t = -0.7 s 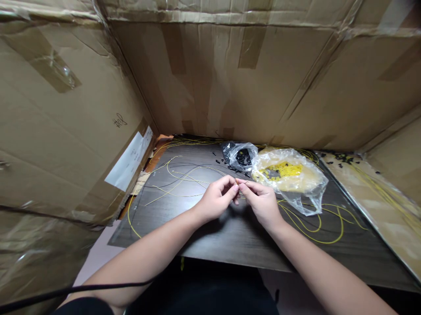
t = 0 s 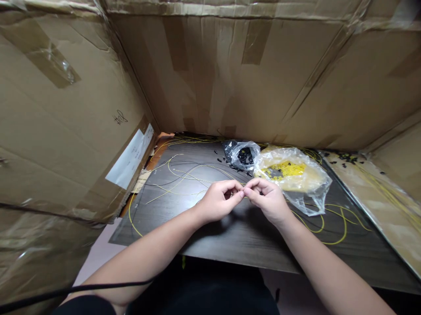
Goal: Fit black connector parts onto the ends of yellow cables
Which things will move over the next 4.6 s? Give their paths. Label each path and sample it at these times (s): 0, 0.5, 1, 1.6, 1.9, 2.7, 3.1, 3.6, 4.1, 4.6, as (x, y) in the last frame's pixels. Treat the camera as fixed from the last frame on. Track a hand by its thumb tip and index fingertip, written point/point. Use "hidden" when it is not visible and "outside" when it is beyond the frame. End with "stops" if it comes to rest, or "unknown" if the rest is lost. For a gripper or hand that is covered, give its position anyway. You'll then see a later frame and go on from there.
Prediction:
thin yellow cable: (243, 186) (247, 185) (244, 187) (245, 187) (245, 188) (244, 189) (246, 190) (245, 191) (246, 190) (249, 195)
right hand: (244, 191)/(245, 192) (252, 187)/(251, 186) (250, 194)/(248, 189) (250, 189)/(247, 188) (247, 191)/(246, 177) (247, 191)/(246, 193) (251, 190)/(251, 194) (247, 194)/(245, 191) (250, 193)/(249, 191) (253, 194)/(252, 197)

